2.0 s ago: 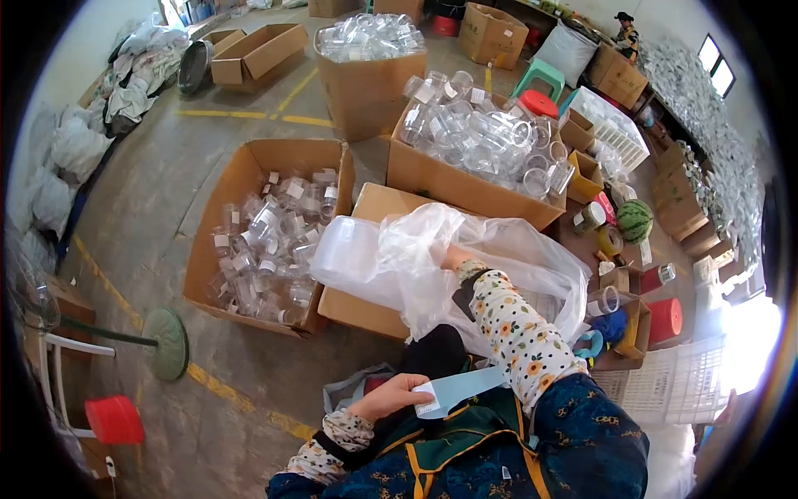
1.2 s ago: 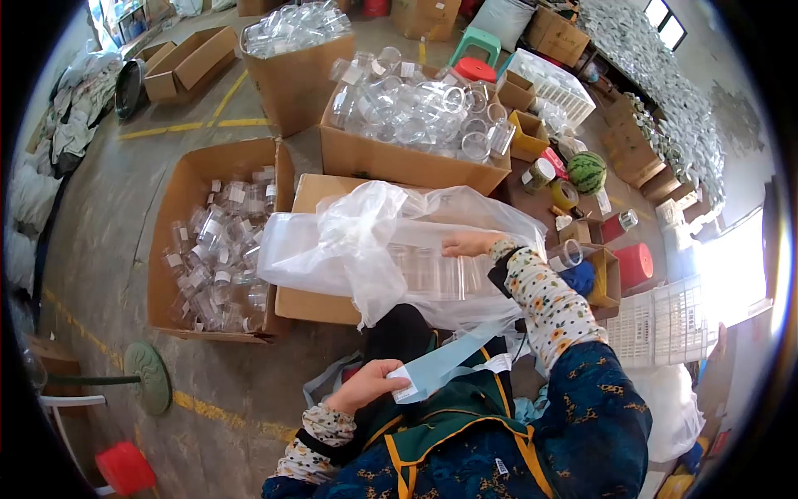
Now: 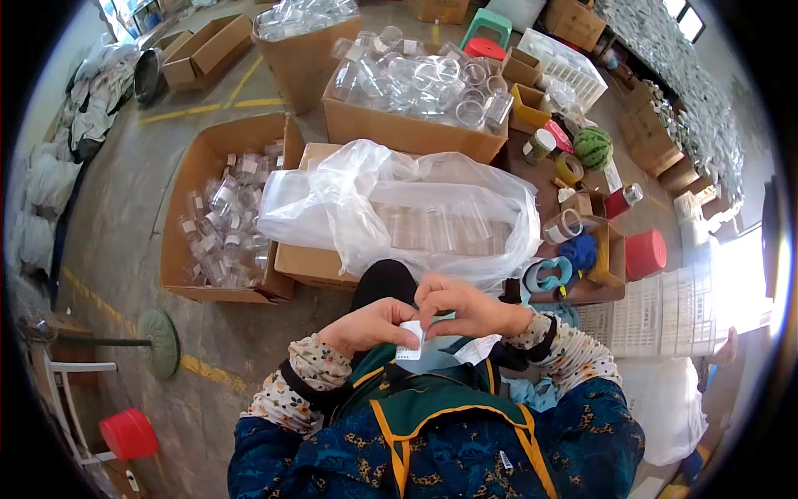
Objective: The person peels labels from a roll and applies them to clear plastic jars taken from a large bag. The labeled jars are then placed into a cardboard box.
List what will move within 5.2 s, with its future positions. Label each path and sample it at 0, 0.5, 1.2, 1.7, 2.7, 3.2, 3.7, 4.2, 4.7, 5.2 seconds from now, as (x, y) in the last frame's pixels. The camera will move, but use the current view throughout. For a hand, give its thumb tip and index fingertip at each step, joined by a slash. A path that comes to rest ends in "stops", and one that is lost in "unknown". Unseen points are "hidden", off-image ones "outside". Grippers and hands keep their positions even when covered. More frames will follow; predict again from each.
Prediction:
large translucent plastic bag: (399, 212) (399, 212) (399, 212) (399, 212) (399, 212) (399, 212) (399, 212) (399, 212) (388, 200) (390, 202)
label strip with blue backing: (426, 352) (412, 318) (415, 310) (423, 329) (411, 306) (404, 307) (392, 305) (376, 316) (356, 316) (356, 314)
clear plastic jar: (439, 230) (439, 230) (439, 230) (439, 230) (439, 230) (439, 230) (439, 230) (172, 181) hidden hidden
clear plastic jar: (471, 228) (471, 228) (471, 228) (471, 228) (471, 228) (471, 228) (463, 224) (178, 162) hidden hidden
white printed label: (420, 332) (434, 221) (437, 228) (440, 227) (440, 227) (440, 227) (438, 234) hidden hidden hidden
white printed label: hidden hidden hidden (428, 328) (467, 206) (466, 215) hidden hidden hidden hidden
left hand: (416, 338)/(425, 334) (386, 324)/(393, 324) (398, 319)/(396, 319) (401, 336)/(405, 330) (380, 317)/(390, 315) (373, 313)/(383, 311) (363, 318)/(373, 317) (350, 326)/(359, 323) (332, 322)/(344, 320) (332, 322)/(344, 320)
right hand: (432, 340)/(426, 325) (437, 217)/(434, 210) (442, 231)/(438, 217) (450, 322)/(433, 300) (473, 207)/(465, 204) (471, 206)/(453, 185) (451, 212)/(448, 213) (334, 161)/(337, 170) (327, 200)/(329, 197) (326, 199)/(328, 193)

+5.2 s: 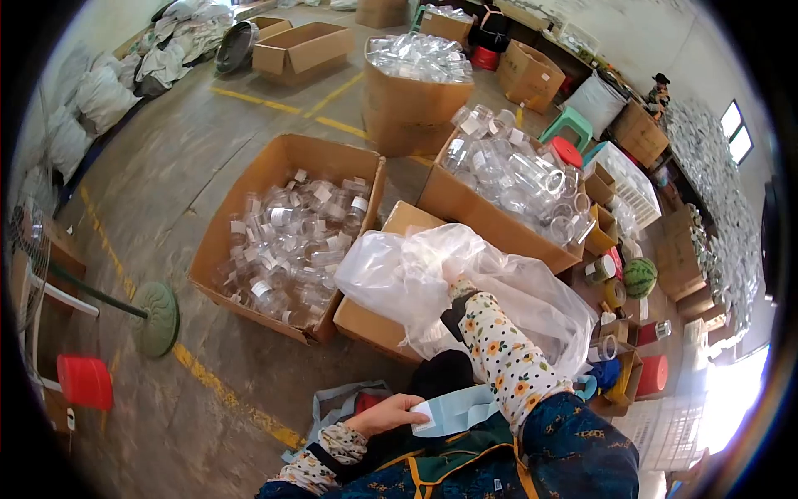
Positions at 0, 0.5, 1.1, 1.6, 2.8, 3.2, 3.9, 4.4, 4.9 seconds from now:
large translucent plastic bag: (464, 289) (466, 294) (475, 300) (472, 304) (479, 308) stops
label strip with blue backing: (453, 412) (476, 414) (504, 417) (444, 381) (519, 428) (523, 416) (538, 437) (530, 449) (503, 419)
clear plastic jar: hidden hidden hidden (546, 342) (546, 342) (528, 334) (542, 340) stops
white printed label: hidden hidden hidden hidden hidden hidden (529, 431) (527, 440) (522, 330)
left hand: (429, 415)/(435, 413) (446, 420)/(449, 418) (490, 406)/(489, 401) (406, 346)/(406, 337) (489, 438)/(480, 429) (502, 420)/(494, 410) (524, 439)/(521, 434) (504, 451)/(512, 447) (472, 429)/(476, 426)
right hand: (425, 278)/(426, 271) (502, 288)/(499, 290) (520, 317)/(524, 306) (494, 393)/(489, 376) (507, 366)/(513, 359) (522, 308)/(525, 296) (551, 429)/(550, 412) (543, 446)/(545, 441) (530, 330)/(525, 320)

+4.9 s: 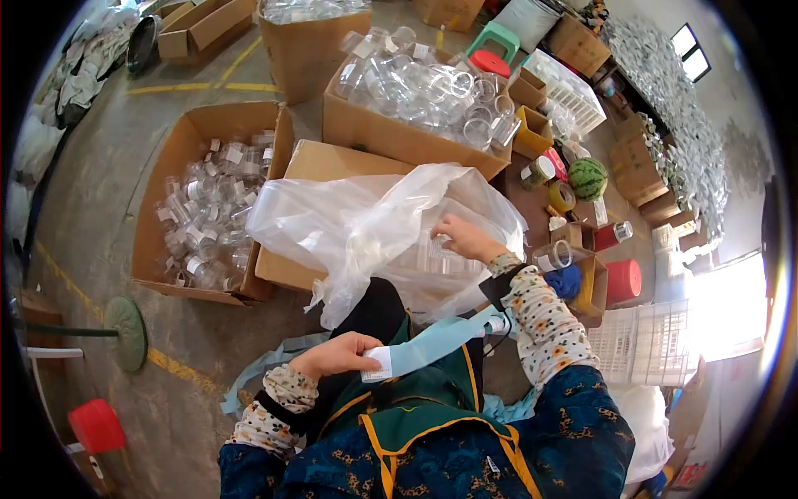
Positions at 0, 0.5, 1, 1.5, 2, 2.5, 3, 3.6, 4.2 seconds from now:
label strip with blue backing: (418, 349) (422, 355) (435, 375) (426, 396) (420, 361) (415, 351) (400, 352) (384, 362) (457, 367)
white printed label: hidden hidden (431, 373) (417, 390) (483, 239) (469, 243) hidden hidden hidden
left hand: (380, 365)/(389, 360) (389, 364)/(396, 361) (401, 381)/(396, 372) (408, 395)/(416, 387) (384, 370)/(389, 367) (384, 360)/(389, 358) (370, 363)/(375, 360) (352, 355)/(346, 352) (427, 356)/(420, 365)
right hand: (445, 243)/(435, 232) (437, 256)/(427, 240) (443, 360)/(426, 337) (426, 385)/(418, 377) (486, 238)/(481, 229) (477, 242)/(467, 219) (452, 240)/(451, 236) (343, 340)/(355, 331) (512, 368)/(506, 373)

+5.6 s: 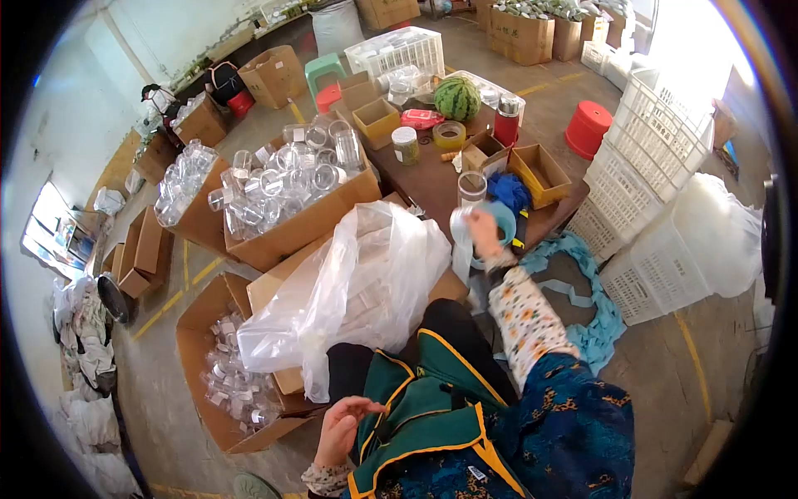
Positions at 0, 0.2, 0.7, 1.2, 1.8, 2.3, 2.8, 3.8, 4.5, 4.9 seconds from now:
label strip with blue backing: (464, 243) (514, 195) (446, 285) (351, 345) (347, 411) (322, 408) (329, 415) (303, 284) (331, 357) (336, 374)
white printed label: hidden hidden hidden hidden hidden (323, 396) (326, 407) (369, 290) (365, 281) (362, 281)
left hand: (353, 413)/(368, 397) (366, 413)/(379, 398) (441, 357)/(498, 326) (219, 349)/(215, 324) (288, 389)/(287, 374) (315, 421)/(327, 416) (316, 410)/(332, 405) (298, 286)/(303, 284) (324, 353)/(332, 351) (328, 370)/(337, 364)
right hand: (464, 213)/(470, 218) (535, 137)/(529, 136) (489, 257)/(456, 225) (569, 289)/(559, 277) (427, 310)/(425, 303) (319, 394)/(305, 391) (335, 406)/(321, 405) (368, 284)/(361, 282) (366, 275)/(357, 273) (363, 273)/(353, 268)

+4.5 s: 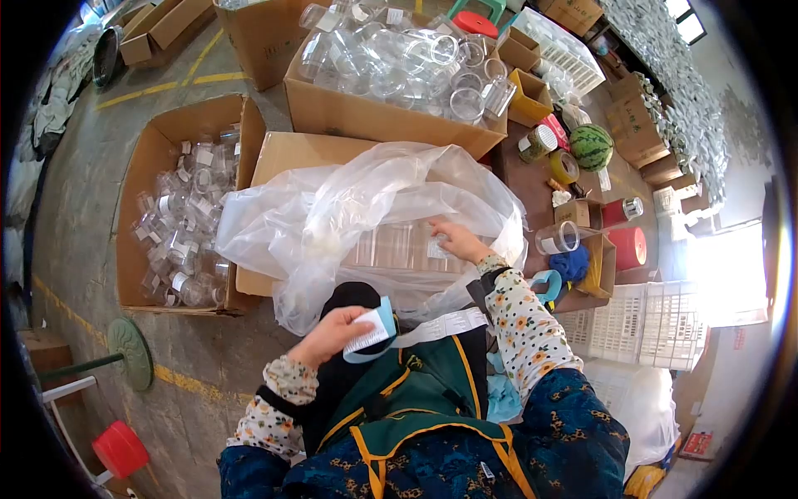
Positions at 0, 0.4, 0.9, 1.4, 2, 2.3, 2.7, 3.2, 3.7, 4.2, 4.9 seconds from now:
label strip with blue backing: (377, 331) (377, 357) (387, 363) (385, 413) (379, 405) (369, 393) (348, 384) (347, 375) (347, 383) (347, 391) (359, 393)
clear plastic jar: (436, 248) (436, 248) (436, 248) (436, 248) (436, 248) (436, 248) (436, 248) (436, 248) (434, 245) (348, 185) hidden
clear plastic jar: (401, 247) (401, 247) (401, 247) (401, 247) (401, 247) (401, 247) (401, 247) (401, 247) (400, 246) (291, 199) hidden
white printed label: hidden hidden hidden (383, 401) (377, 392) (383, 382) (402, 254) (401, 245) (402, 247) hidden hidden
left hand: (373, 322)/(379, 321) (372, 350)/(380, 343) (392, 355)/(378, 347) (381, 407)/(391, 397) (381, 395)/(389, 388) (364, 383)/(367, 381) (343, 373)/(342, 375) (343, 366)/(343, 367) (344, 373)/(347, 376) (346, 383)/(352, 384) (345, 396)/(350, 387)
right hand: (441, 242)/(434, 232) (445, 241)/(437, 226) (398, 334)/(380, 307) (392, 401)/(374, 398) (383, 395)/(376, 389) (384, 356)/(388, 354) (407, 245)/(396, 237) (396, 241)/(391, 220) (405, 237)/(410, 221) (348, 233)/(327, 203) (391, 379)/(371, 360)

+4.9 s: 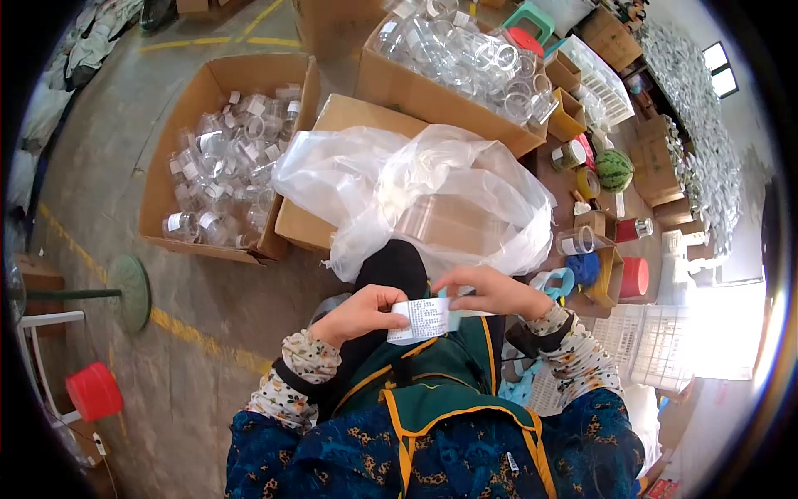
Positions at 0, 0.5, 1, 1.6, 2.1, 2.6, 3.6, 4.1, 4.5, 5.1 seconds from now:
label strip with blue backing: (420, 321) (421, 337) (394, 317) (407, 318) (412, 316) (418, 321) (447, 333) (431, 322) (419, 319) (427, 320)
clear plastic jar: hidden hidden hidden hidden (503, 246) (478, 221) (475, 231) (475, 231) (475, 231) (462, 219)
white printed label: (430, 317) (430, 322) (424, 220) (424, 207) (422, 211) (422, 211) (422, 211) (422, 211) (422, 211) hidden
white printed label: hidden hidden hidden hidden hidden hidden (445, 326) (522, 224) (473, 233) hidden
left hand: (406, 322)/(410, 315) (418, 332)/(427, 325) (392, 316)/(395, 314) (403, 316)/(402, 316) (407, 312)/(407, 315) (414, 319)/(414, 321) (445, 331)/(452, 324) (413, 323)/(416, 320) stops
right hand: (454, 307)/(438, 288) (439, 321)/(443, 314) (428, 211)/(421, 201) (429, 206)/(426, 189) (512, 242)/(527, 241) (473, 218)/(491, 199) (459, 327)/(442, 313) (530, 221)/(529, 213) (479, 229)/(470, 218) (440, 200)/(445, 181)

